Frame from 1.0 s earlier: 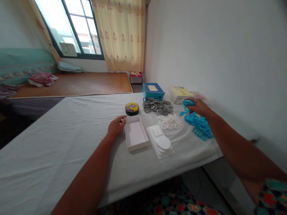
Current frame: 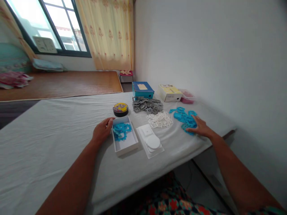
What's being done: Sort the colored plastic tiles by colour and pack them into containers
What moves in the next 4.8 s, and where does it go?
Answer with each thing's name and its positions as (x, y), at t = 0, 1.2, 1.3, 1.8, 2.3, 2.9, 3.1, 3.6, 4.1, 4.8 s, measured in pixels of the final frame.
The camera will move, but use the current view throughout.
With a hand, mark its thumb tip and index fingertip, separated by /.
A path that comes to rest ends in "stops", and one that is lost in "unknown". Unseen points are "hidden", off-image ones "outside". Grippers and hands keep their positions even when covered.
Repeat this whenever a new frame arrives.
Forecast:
bunch of blue plastic tiles: (189, 121) (183, 115) (184, 115) (175, 106) (124, 134) (126, 138) (126, 138) (126, 138) (126, 138) hidden
bunch of blue plastic tiles: (189, 130) (189, 130) (189, 130) (189, 130) (189, 130) (189, 130) (189, 130) (189, 126) (187, 126) (125, 134)
right hand: (186, 127)/(191, 115) (181, 119)/(182, 113) (181, 119)/(182, 113) (169, 111)/(171, 104) (124, 127)/(120, 124) (155, 123)/(150, 118) (180, 126)/(182, 117) (184, 131)/(186, 118) (186, 126)/(184, 119) (129, 122)/(125, 116)

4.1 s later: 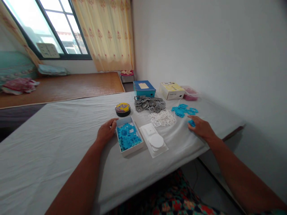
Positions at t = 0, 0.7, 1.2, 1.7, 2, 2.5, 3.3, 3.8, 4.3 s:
bunch of blue plastic tiles: (192, 124) (128, 133) (128, 133) (128, 133) (128, 133) (128, 133) hidden hidden hidden
bunch of blue plastic tiles: (180, 110) (180, 110) (180, 110) (177, 110) (180, 112) (181, 107) (124, 131) (128, 131) (128, 132)
left hand: (116, 121)/(118, 120) (116, 123)/(120, 120) (116, 122)/(119, 120) (116, 121)/(119, 120) (116, 121)/(119, 120) (116, 121)/(118, 120) (115, 120)/(120, 120) (117, 120)/(119, 114) (117, 120)/(122, 120)
right hand: (190, 123)/(188, 117) (132, 121)/(127, 115) (185, 104)/(186, 102) (179, 116)/(173, 108) (180, 117)/(177, 111) (179, 111)/(179, 104) (132, 130)/(129, 128) (124, 122)/(120, 121) (130, 131)/(122, 129)

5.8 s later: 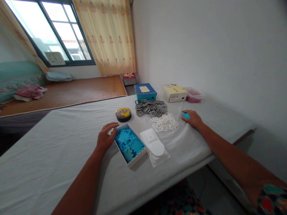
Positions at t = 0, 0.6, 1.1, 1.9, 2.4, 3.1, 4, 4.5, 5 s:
white cardboard box: (130, 145) (130, 145) (130, 145) (130, 145) (130, 145) (130, 145) (134, 148) (208, 114) (216, 113)
white molded plastic tray: (155, 146) (155, 146) (155, 146) (155, 146) (160, 139) (126, 146) (135, 141) (211, 108) (216, 108)
bunch of blue plastic tiles: (186, 115) (165, 114) (122, 136) (135, 147) (136, 147) hidden hidden hidden hidden
left hand: (116, 128)/(119, 126) (116, 128)/(120, 126) (112, 127)/(121, 126) (131, 141)/(136, 133) (109, 125)/(117, 123) (110, 124)/(121, 123) (106, 123)/(116, 123) (111, 124)/(116, 125) (121, 123)/(116, 116)
right hand: (182, 117)/(182, 112) (167, 116)/(169, 102) (128, 131)/(121, 124) (154, 139)/(150, 133) (163, 147)/(158, 135) (128, 152)/(123, 143) (146, 160)/(149, 132) (211, 118)/(226, 103) (208, 114)/(220, 102)

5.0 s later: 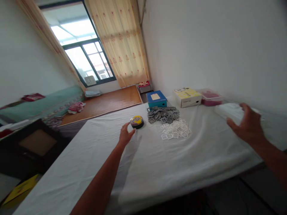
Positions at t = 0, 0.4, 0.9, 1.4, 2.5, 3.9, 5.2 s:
round black tin: (137, 125) (140, 127) (146, 138) (129, 129) (138, 133) stops
round yellow patterned lid: (136, 121) (140, 123) (146, 135) (152, 135) (148, 143) stops
bunch of white plastic tiles: (176, 128) (176, 128) (176, 128) (176, 128) (176, 130) (172, 119) (137, 133)
left hand: (135, 129)/(131, 123) (143, 129)/(137, 120) (149, 146)/(141, 127) (134, 133)/(122, 125) (141, 139)/(132, 127) stops
right hand: (226, 119)/(240, 104) (165, 133)/(159, 119) (144, 146)/(142, 130) (150, 145)/(147, 129) (173, 132)/(177, 124) (168, 122)/(170, 119) (166, 139)/(164, 137)

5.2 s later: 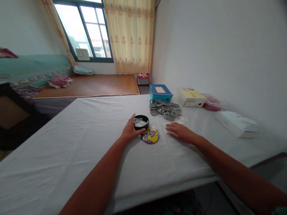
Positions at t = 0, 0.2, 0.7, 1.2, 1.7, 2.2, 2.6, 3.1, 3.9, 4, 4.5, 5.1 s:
bunch of white plastic tiles: (173, 125) (178, 129) (178, 129) (176, 128) (176, 128) (174, 131) (175, 132) (171, 130) (173, 128) (173, 128) (180, 119) (140, 120)
small clump of gray tiles: hidden (170, 118) (167, 119) (159, 120) stops
right hand: (169, 133)/(165, 131) (181, 120)/(178, 121) (183, 122)/(176, 121) (182, 121)/(173, 120) (180, 121)/(173, 118) (173, 125)/(167, 125) (178, 122)/(173, 125) (167, 137)/(167, 124) (173, 131)/(172, 127) (174, 130)/(173, 127) (176, 118)/(177, 118) (134, 114)/(137, 116)

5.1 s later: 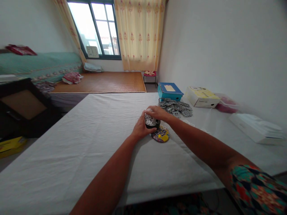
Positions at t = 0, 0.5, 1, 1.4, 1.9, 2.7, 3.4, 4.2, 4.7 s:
round black tin: (152, 122) (146, 115) (145, 117) (148, 119) (150, 120) (149, 120) (149, 120) stops
white square plastic tile: hidden (163, 126) (163, 124) (161, 123) (152, 115) stops
bunch of white plastic tiles: (207, 135) (207, 135) (207, 135) (207, 135) (207, 135) (198, 133) (194, 129) (204, 137) (206, 133)
left hand: (155, 129)/(145, 110) (150, 123)/(139, 106) (149, 123)/(137, 108) (151, 126)/(141, 109) (153, 128)/(143, 111) (152, 126)/(143, 111) (152, 127)/(144, 111) (153, 127)/(144, 111) (154, 128)/(146, 112)
right hand: (145, 112)/(147, 114) (159, 108)/(156, 110) (167, 126)/(165, 126) (166, 126)/(164, 125) (157, 112)/(154, 112) (182, 126)/(178, 122) (183, 133)/(184, 119) (194, 140)/(192, 137) (197, 132)/(197, 133)

